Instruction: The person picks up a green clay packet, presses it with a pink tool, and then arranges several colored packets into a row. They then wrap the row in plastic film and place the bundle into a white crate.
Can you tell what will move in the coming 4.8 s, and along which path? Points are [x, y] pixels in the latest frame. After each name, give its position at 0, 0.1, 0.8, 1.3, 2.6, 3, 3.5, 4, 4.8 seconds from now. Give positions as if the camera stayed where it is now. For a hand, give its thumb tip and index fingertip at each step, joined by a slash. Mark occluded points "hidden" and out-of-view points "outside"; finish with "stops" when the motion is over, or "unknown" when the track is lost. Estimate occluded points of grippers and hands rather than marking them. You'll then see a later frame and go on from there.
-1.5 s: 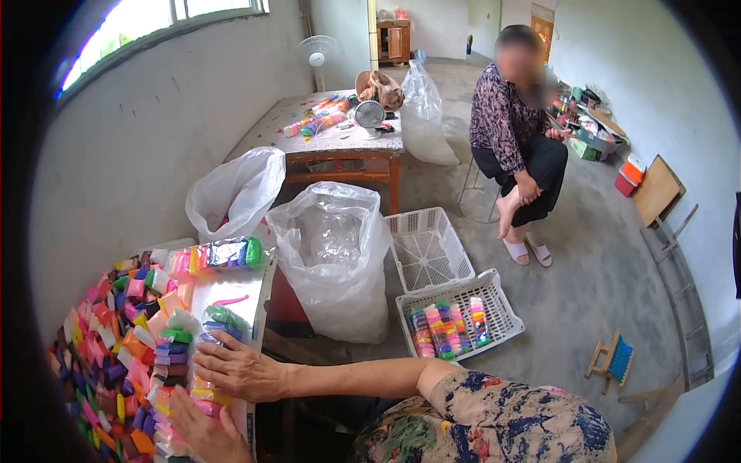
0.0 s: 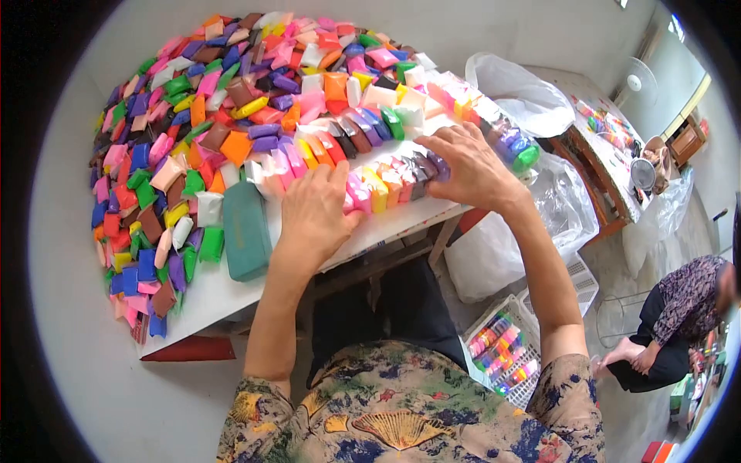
plastic-wrapped bundle of colored clay packets: [388, 185] [382, 171] [379, 193] [374, 194] [404, 198] [405, 198] [409, 203] [393, 198] [405, 201]
left hand: [352, 214]/[343, 165] [345, 200]/[335, 154] [356, 223]/[344, 199] [315, 231]/[299, 209] [342, 234]/[336, 207] [338, 233]/[333, 210] [332, 237]/[318, 212] [328, 235]/[309, 212] [344, 230]/[337, 213]
right hand: [436, 189]/[420, 141] [432, 177]/[422, 127] [414, 202]/[409, 183] [435, 184]/[441, 161] [342, 230]/[350, 216] [354, 229]/[361, 216] [456, 184]/[466, 173] [368, 232]/[369, 182] [355, 230]/[366, 214]

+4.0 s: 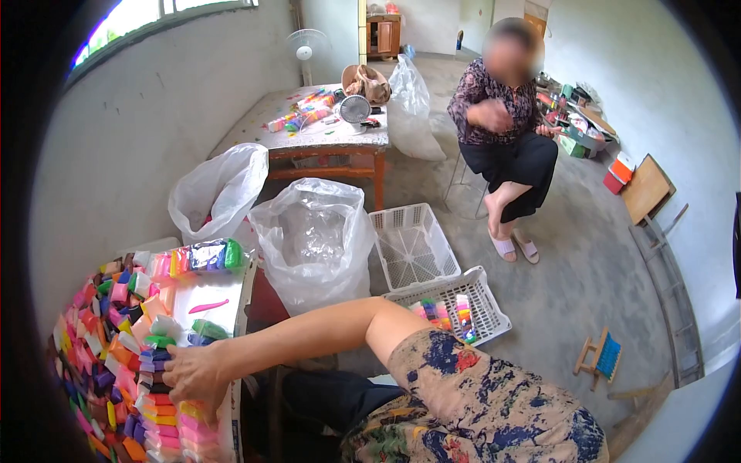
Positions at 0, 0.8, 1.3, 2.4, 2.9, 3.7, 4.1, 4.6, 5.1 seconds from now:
plastic-wrapped bundle of colored clay packets: [200, 396] [203, 393] [203, 394] [200, 395] [238, 387] [441, 335] [448, 330] [462, 312] [448, 319]
left hand: [202, 457]/[186, 454] [200, 450]/[189, 443] [200, 419]/[181, 406] [204, 462]/[187, 453] outside/[194, 452] [214, 419]/[204, 411] [208, 422]/[199, 412] [202, 425]/[194, 415] [211, 424]/[201, 411]
right hand: [219, 427]/[185, 400] [212, 435]/[204, 421] [208, 407]/[201, 392] [226, 408]/[193, 395] [269, 401]/[236, 378] [436, 341]/[438, 339] [443, 342]/[448, 339] [457, 344]/[466, 327] [440, 357]/[442, 350]

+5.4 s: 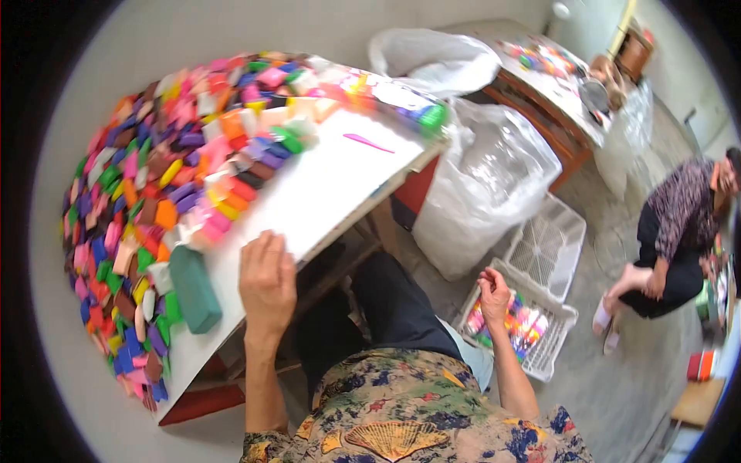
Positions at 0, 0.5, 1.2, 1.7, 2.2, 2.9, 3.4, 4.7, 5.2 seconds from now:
green clay packet: [174, 307] [174, 307] [174, 307] [174, 307] [171, 305] [275, 230] [273, 247] [279, 249] [282, 237]
white clay packet: [303, 131] [303, 131] [316, 122] [311, 129] stops
left hand: [282, 255]/[278, 238] [205, 320]/[198, 298] [186, 320]/[184, 306] [126, 307]/[124, 299] [176, 317]/[160, 307] [279, 258]/[251, 223] [274, 277]/[240, 237] [262, 263]/[259, 256] [268, 266]/[264, 260]
right hand: [482, 279]/[486, 269] [322, 180]/[314, 169] [318, 130]/[329, 119] [313, 159]/[316, 145] [324, 189]/[319, 177] [299, 235]/[284, 213] [275, 262]/[253, 231] [286, 271]/[264, 238] [298, 256]/[297, 246]

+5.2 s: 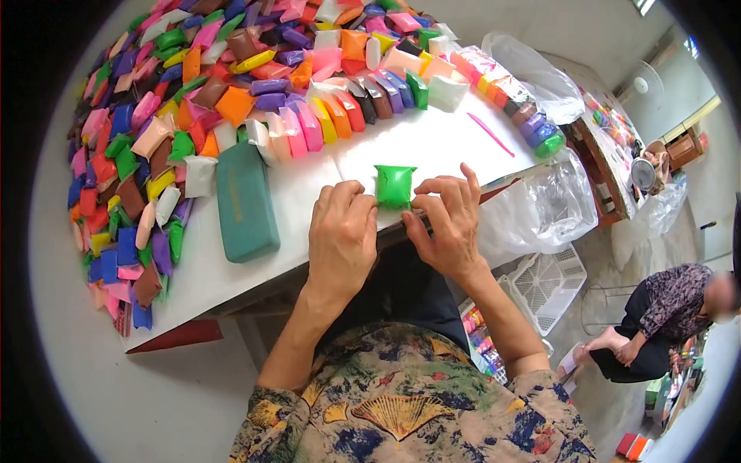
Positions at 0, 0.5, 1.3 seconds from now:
green clay packet: [395, 186] [395, 184] [296, 181]
left hand: [372, 212]/[370, 203] [375, 213]/[377, 206] [248, 253]/[220, 234]
right hand: [408, 214]/[419, 205] [414, 210]/[418, 207] [298, 195]/[308, 164]

